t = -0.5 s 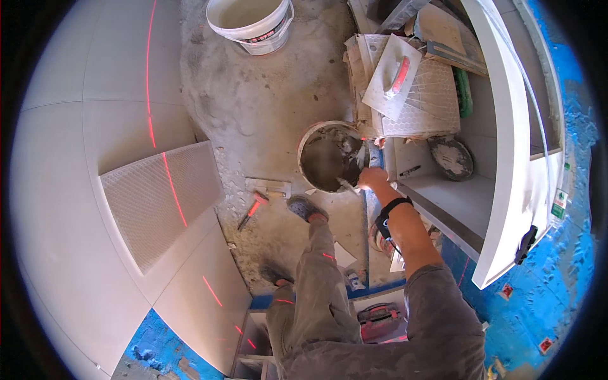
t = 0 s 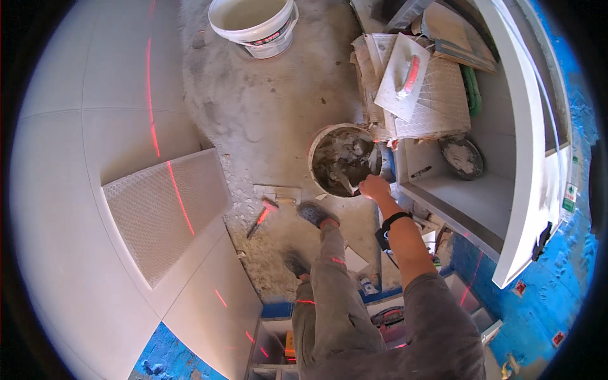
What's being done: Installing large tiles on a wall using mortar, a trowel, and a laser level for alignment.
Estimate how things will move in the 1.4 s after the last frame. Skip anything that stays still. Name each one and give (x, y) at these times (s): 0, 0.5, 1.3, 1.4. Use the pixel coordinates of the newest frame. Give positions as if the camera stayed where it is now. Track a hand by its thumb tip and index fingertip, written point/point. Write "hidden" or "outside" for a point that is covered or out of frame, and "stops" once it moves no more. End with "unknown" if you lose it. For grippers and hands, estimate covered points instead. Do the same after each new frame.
metal trowel: (348, 184) (342, 184) (201, 369) (200, 369)
right hand: (360, 182)/(367, 186) (358, 189)/(363, 197) (222, 376)/(225, 371) (221, 377)/(224, 372)

